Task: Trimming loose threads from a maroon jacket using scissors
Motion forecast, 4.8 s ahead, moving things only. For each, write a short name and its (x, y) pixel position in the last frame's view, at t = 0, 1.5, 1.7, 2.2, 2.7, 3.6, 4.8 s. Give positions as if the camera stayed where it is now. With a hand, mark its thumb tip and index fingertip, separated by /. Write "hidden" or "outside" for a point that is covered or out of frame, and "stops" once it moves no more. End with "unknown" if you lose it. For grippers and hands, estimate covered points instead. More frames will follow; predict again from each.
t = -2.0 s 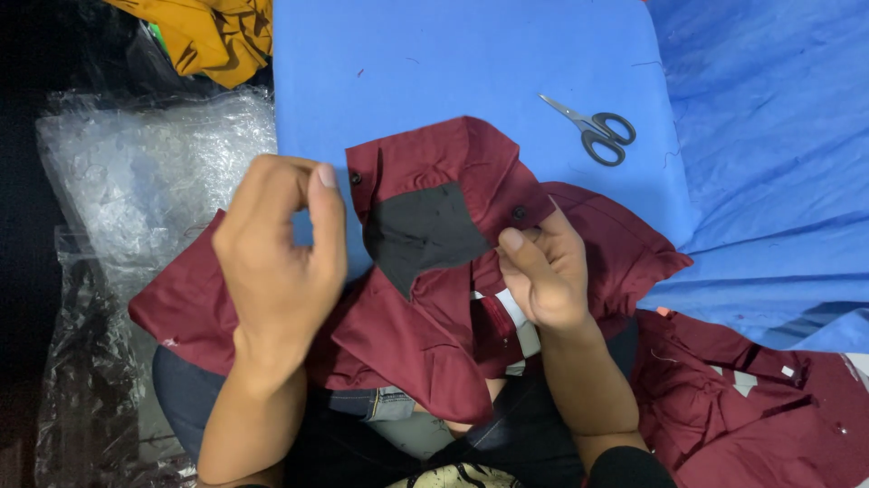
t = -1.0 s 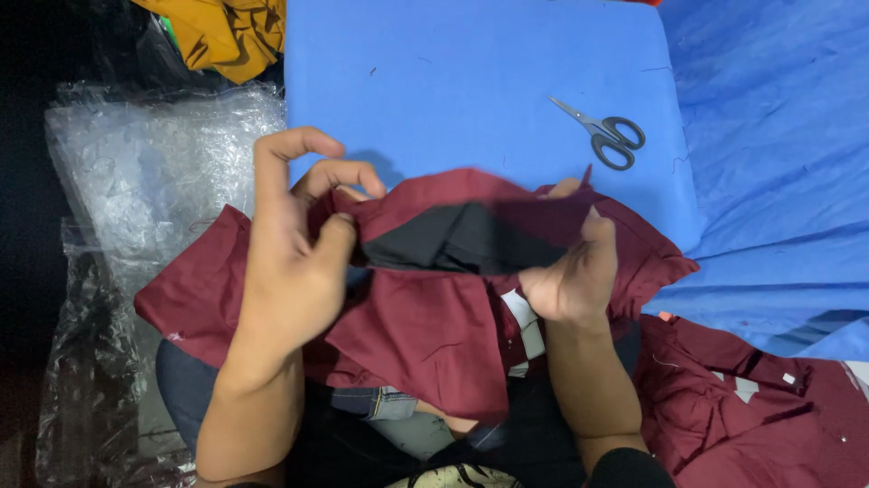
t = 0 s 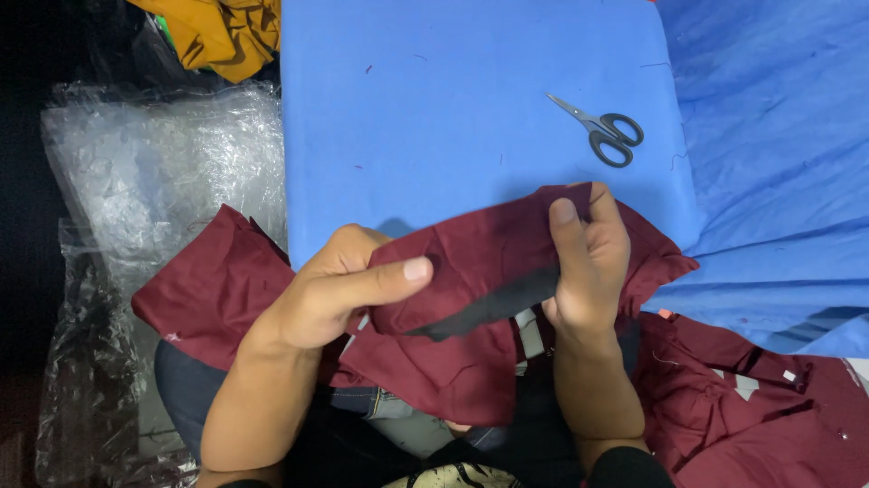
left hand: (415, 277)/(396, 323) (457, 226)/(468, 233) (442, 208)/(445, 229) (383, 205)/(400, 197) (385, 279)/(389, 300) (430, 269)/(425, 279) (377, 179)/(370, 183)
right hand: (560, 201)/(556, 198) (490, 252)/(500, 265) (486, 284)/(487, 287) (670, 193)/(664, 214) (546, 297)/(513, 234) (581, 220)/(555, 247) (498, 279)/(523, 216)

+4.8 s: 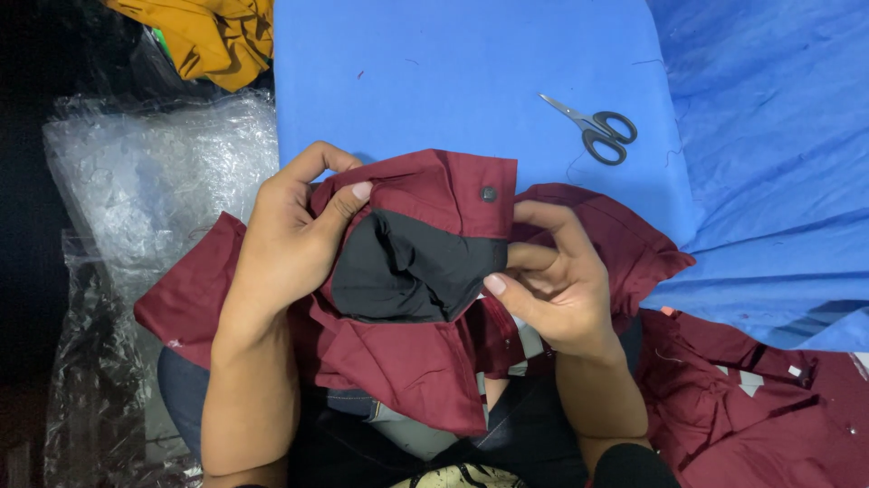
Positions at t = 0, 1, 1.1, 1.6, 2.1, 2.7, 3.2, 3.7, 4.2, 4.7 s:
maroon jacket with black lining: (428, 312) (442, 305) (442, 298) (437, 288) (444, 297) (451, 300) (443, 297) (445, 290) (443, 287) (426, 282)
left hand: (368, 183)/(361, 187) (419, 220)/(389, 245) (392, 204)/(388, 238) (398, 200)/(393, 227) (449, 250)/(400, 284) (456, 248)/(390, 270) (441, 233)/(391, 259) (417, 199)/(393, 227) (395, 184)/(386, 207) (358, 166)/(351, 185)
right hand: (491, 279)/(514, 216) (517, 285)/(535, 199) (516, 265)/(549, 185) (543, 214)/(583, 177) (468, 261)/(490, 260) (506, 251)/(508, 262) (475, 310)/(487, 305) (484, 361)/(494, 346) (581, 372)/(581, 355) (771, 204)/(753, 218)

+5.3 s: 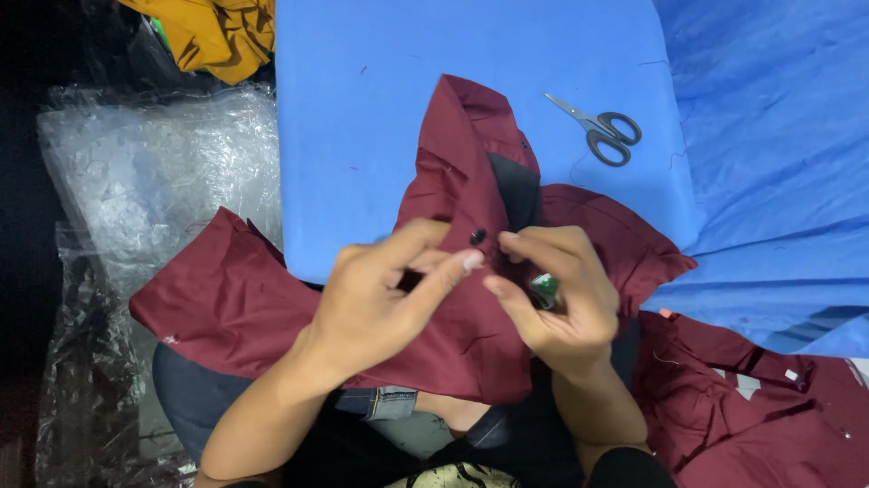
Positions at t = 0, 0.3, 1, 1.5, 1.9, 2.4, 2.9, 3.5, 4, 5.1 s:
maroon jacket with black lining: (459, 301) (458, 296) (453, 301) (448, 290) (438, 294) (417, 289) (415, 282) (401, 288) (397, 292) (408, 298)
black-handled scissors: hidden hidden hidden hidden (588, 137) (556, 171) (464, 266) (458, 277) (450, 279) (480, 268)
left hand: (473, 265)/(449, 262) (457, 241)/(415, 257) (452, 268)/(452, 251) (421, 233)/(412, 243) (400, 201)/(398, 212) (397, 196)/(389, 207) (372, 206)/(365, 232) (370, 209)/(368, 229) (365, 209)/(367, 226) (353, 233)/(338, 275)
right hand: (487, 274)/(510, 238) (525, 242)/(527, 249) (461, 269)/(463, 266) (642, 183)/(633, 203) (607, 157)/(610, 136) (580, 194)/(590, 168) (488, 290)/(509, 268) (487, 303)/(508, 286) (483, 307)/(501, 285) (510, 291)/(518, 278)

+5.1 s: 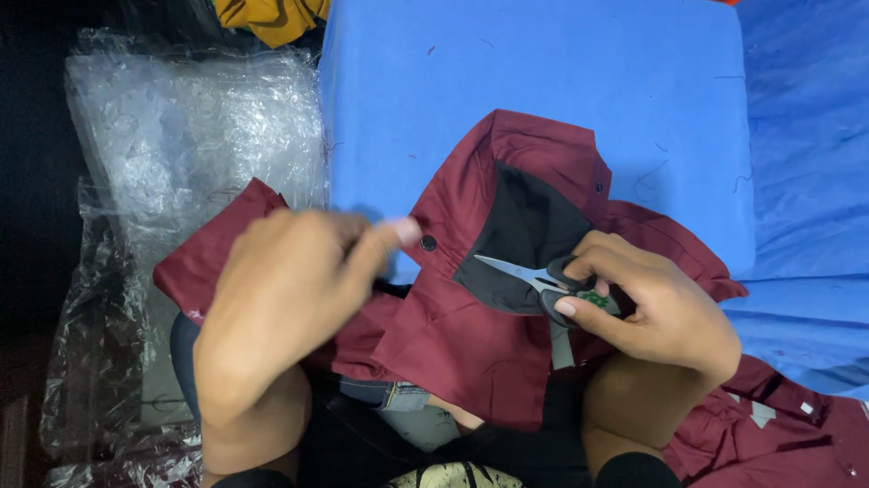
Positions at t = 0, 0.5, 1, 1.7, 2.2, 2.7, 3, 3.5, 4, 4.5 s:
maroon jacket with black lining: (462, 304) (481, 297) (492, 291) (488, 293) stops
black-handled scissors: (540, 281) (552, 284) (542, 260) (529, 268) (532, 268) (544, 266) (544, 266) (542, 267) (537, 267) (535, 269)
left hand: (414, 230)/(386, 271) (468, 220)/(439, 252) (467, 207)/(457, 187) (464, 211)/(475, 209) (465, 215)/(482, 214) (464, 223)/(478, 224) (469, 227)/(484, 225) (477, 225)/(479, 227) (472, 246)/(481, 235) (458, 211)/(474, 222)
right hand: (563, 306)/(570, 292) (570, 306)/(579, 282) (560, 281)/(585, 265) (544, 285)/(570, 266) (546, 287)/(572, 265) (562, 287)/(585, 264) (560, 291)/(587, 268) (559, 291)/(587, 270) (554, 288)/(582, 272) (555, 292)/(581, 278)

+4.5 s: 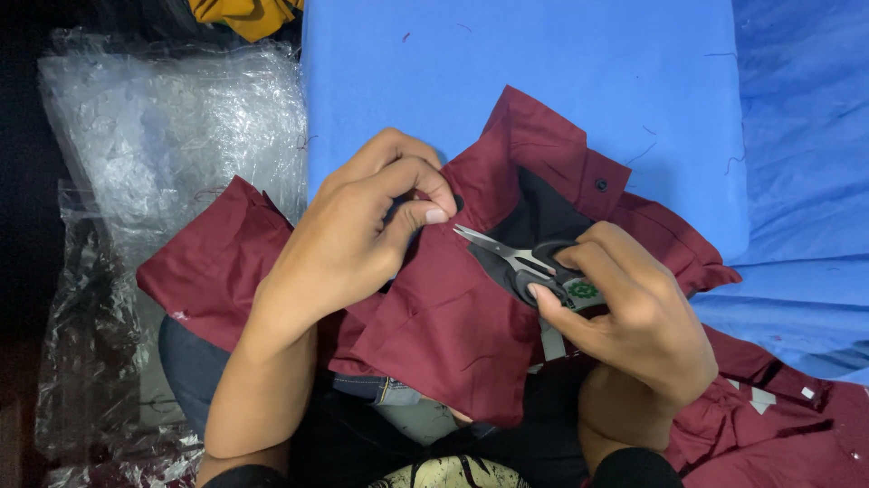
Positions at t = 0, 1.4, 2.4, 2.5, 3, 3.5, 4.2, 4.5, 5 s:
black-handled scissors: (517, 260) (512, 272) (510, 266) (511, 266) (513, 272) (507, 364) (539, 265) stops
left hand: (433, 204)/(449, 214) (446, 218)/(460, 199) (435, 226)/(467, 195) (438, 227)/(467, 194) (432, 228)/(465, 194) (463, 229)/(478, 183) (457, 232)/(474, 171) stops
right hand: (537, 283)/(564, 269) (533, 294)/(562, 282) (527, 295)/(556, 283) (526, 295)/(557, 283) (530, 296)/(554, 286) (526, 381)/(542, 355) (558, 293)/(591, 273) stops

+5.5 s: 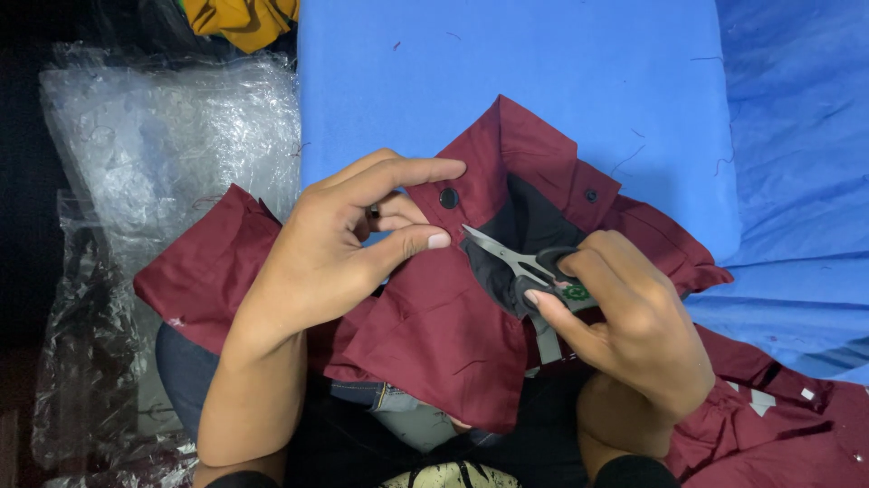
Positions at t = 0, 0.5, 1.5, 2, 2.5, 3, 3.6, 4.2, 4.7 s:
black-handled scissors: (519, 264) (520, 268) (522, 274) (524, 276) (519, 277) (525, 300) (521, 277) (522, 290) (551, 255)
left hand: (445, 234)/(458, 172) (445, 234)/(457, 173) (447, 239)/(463, 182) (445, 238)/(460, 182) (446, 240)/(465, 183) (442, 231)/(462, 178) (448, 237)/(469, 184) (420, 235)/(475, 169) (417, 225)/(462, 162)
right hand: (535, 292)/(567, 279) (536, 296)/(567, 285) (537, 303)/(570, 291) (539, 304)/(573, 292) (536, 307)/(568, 294) (548, 320)/(567, 305) (538, 302)/(568, 297) (538, 317)/(565, 306) (560, 284)/(591, 279)

